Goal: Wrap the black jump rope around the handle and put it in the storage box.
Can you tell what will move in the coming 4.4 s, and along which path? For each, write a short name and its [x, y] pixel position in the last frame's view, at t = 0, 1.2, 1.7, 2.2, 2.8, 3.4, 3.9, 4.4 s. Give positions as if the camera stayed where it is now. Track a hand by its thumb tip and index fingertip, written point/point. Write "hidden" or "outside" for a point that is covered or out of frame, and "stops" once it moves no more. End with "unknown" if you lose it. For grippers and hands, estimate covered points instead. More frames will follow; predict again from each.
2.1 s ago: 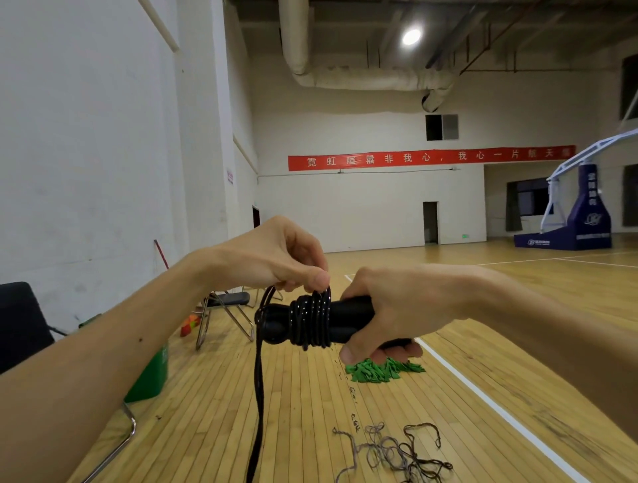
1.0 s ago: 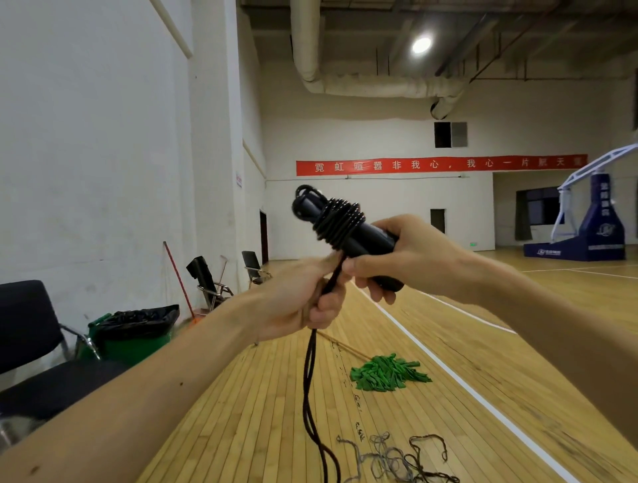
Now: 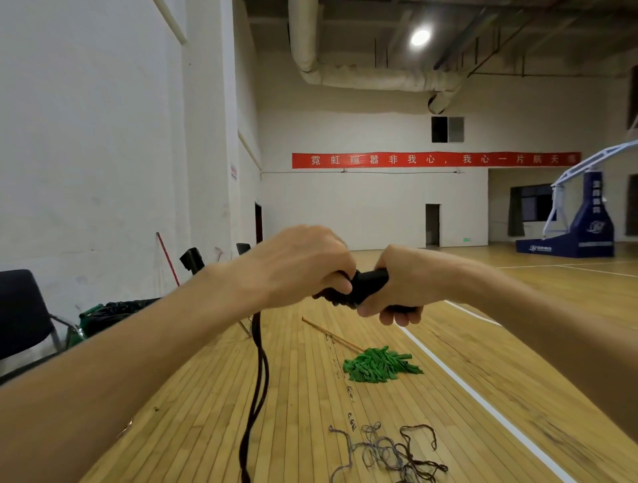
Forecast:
black jump rope: [349, 291] [309, 316] [310, 239] [344, 260] [331, 299] [302, 315] [294, 329] [298, 270]
left hand: [357, 275]/[354, 274] [340, 272]/[326, 283] [349, 265]/[342, 297] [361, 283]/[354, 319] [352, 282]/[349, 279] [341, 268]/[335, 283] [332, 277]/[325, 293] [322, 259]/[335, 303]
right hand: [359, 310]/[370, 307] [344, 345]/[318, 318] [341, 278]/[346, 248] [360, 245]/[370, 249] [344, 279]/[357, 283] [326, 286]/[336, 305] [328, 363]/[329, 332] [321, 323]/[319, 289]

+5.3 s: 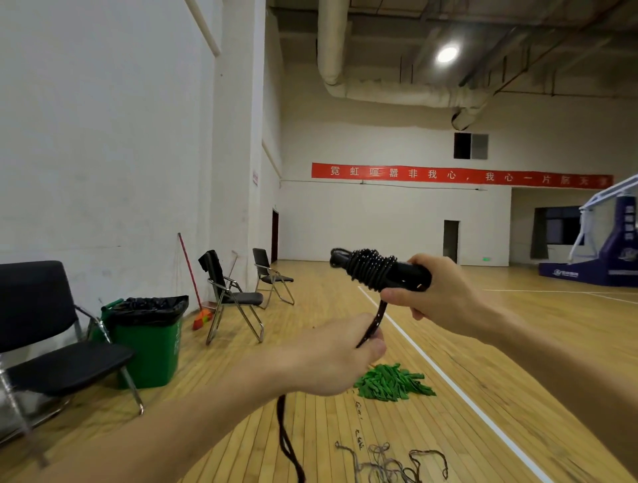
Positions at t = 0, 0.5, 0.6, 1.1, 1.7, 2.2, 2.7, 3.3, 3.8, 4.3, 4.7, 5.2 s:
black jump rope: [372, 269] [351, 327] [350, 322] [346, 343] [337, 293] [373, 246] [390, 263] [345, 334] [334, 338] [357, 273] [378, 258] [399, 257]
left hand: [391, 336]/[388, 348] [377, 306]/[365, 313] [374, 302]/[367, 295] [389, 317]/[349, 325] [322, 286]/[325, 305] [364, 271]/[392, 278] [388, 304]/[385, 320] [395, 316]/[364, 301] [392, 292]/[345, 302] [350, 269]/[338, 283] [366, 267]/[381, 281] [377, 293]/[387, 302]
right hand: [379, 292]/[394, 280] [372, 348]/[376, 327] [371, 348]/[375, 323] [380, 370]/[379, 350] [351, 347]/[347, 331] [365, 295]/[367, 287] [390, 306]/[399, 299] [361, 372]/[379, 365] [344, 377]/[341, 347] [358, 337]/[360, 315] [370, 306]/[376, 297] [389, 298]/[401, 293]

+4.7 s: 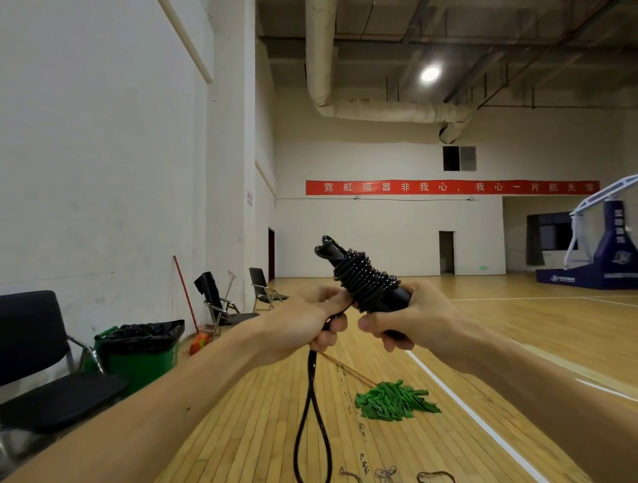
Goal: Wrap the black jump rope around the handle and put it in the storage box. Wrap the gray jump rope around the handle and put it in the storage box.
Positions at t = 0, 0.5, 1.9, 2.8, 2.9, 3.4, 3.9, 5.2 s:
black jump rope: [365, 279] [386, 277] [319, 344] [277, 438] [269, 467] outside outside outside
gray jump rope with black handles: [351, 475] [351, 475] [351, 475] [351, 475] [351, 475] [351, 475] [351, 475] outside
left hand: [353, 289]/[369, 302] [366, 314]/[376, 322] [360, 305]/[343, 312] [284, 431]/[283, 441] [276, 469]/[273, 479] outside outside outside
right hand: [358, 328]/[365, 318] [378, 318]/[390, 312] [322, 371]/[337, 372] [268, 453]/[285, 458] [265, 480]/outside outside outside outside

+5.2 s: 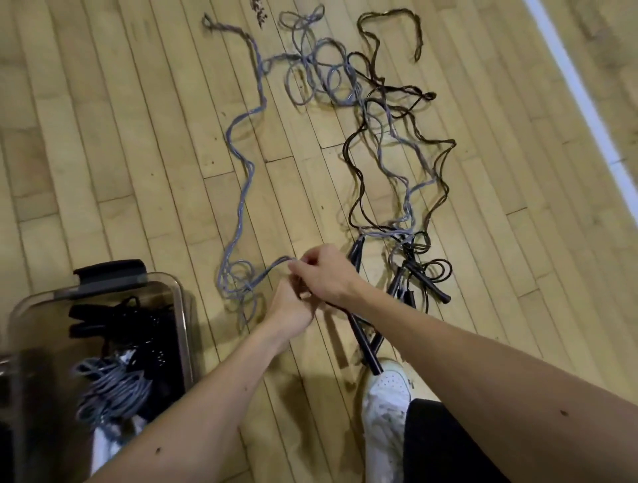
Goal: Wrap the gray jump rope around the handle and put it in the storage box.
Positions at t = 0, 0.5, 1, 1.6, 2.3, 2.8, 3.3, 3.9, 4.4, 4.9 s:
gray jump rope with black handles: [299, 274] [284, 237] hidden hidden hidden hidden hidden outside outside hidden
left hand: [321, 288]/[319, 280] [369, 60]/[363, 178] unknown

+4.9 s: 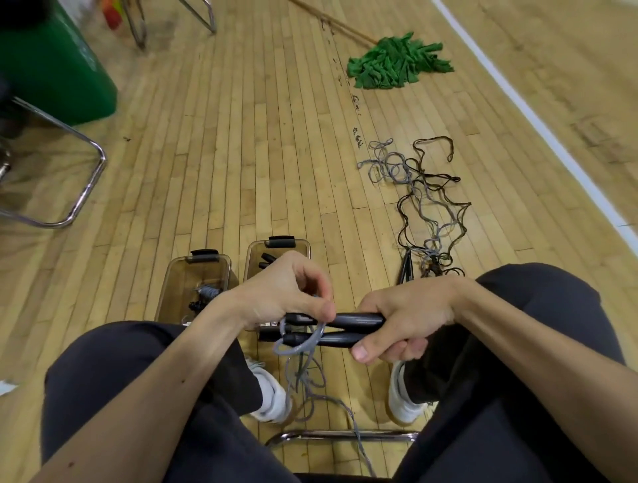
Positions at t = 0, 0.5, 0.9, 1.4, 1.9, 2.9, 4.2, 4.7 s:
gray jump rope with black handles: [321, 331] [323, 259] [329, 249] [357, 238] [333, 308] [358, 241] [340, 313] [347, 248]
left hand: [347, 323]/[332, 313] [329, 240]/[331, 260] [323, 251]/[334, 267] [337, 279]/[335, 282] [343, 283]/[332, 282] [349, 263]/[333, 287] [351, 286]/[343, 288] [350, 258]/[357, 283]
right hand: [352, 357]/[373, 356] [333, 294]/[356, 289] [337, 277]/[319, 249] [358, 261]/[352, 254] [346, 330]/[334, 322] [359, 261]/[359, 269] [366, 361]/[377, 353] [354, 300]/[368, 304]

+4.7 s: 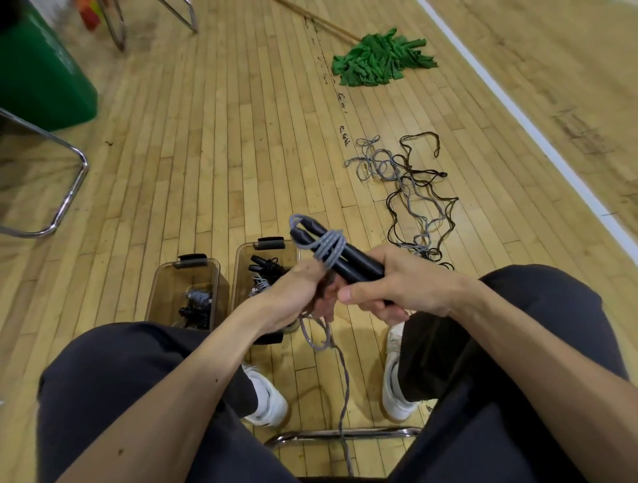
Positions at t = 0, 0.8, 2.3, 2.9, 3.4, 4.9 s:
gray jump rope with black handles: [331, 249] [347, 251] [328, 301] [346, 232] [349, 228] [334, 322]
left hand: [335, 259]/[343, 284] [350, 303]/[344, 311] [343, 278]/[337, 299] [343, 249]/[353, 278] [345, 269]/[356, 280] [343, 281]/[336, 293]
right hand: [339, 302]/[353, 306] [356, 283]/[366, 278] [348, 348]/[369, 340] [347, 280]/[361, 276] [347, 264]/[362, 264] [356, 365]/[372, 356]

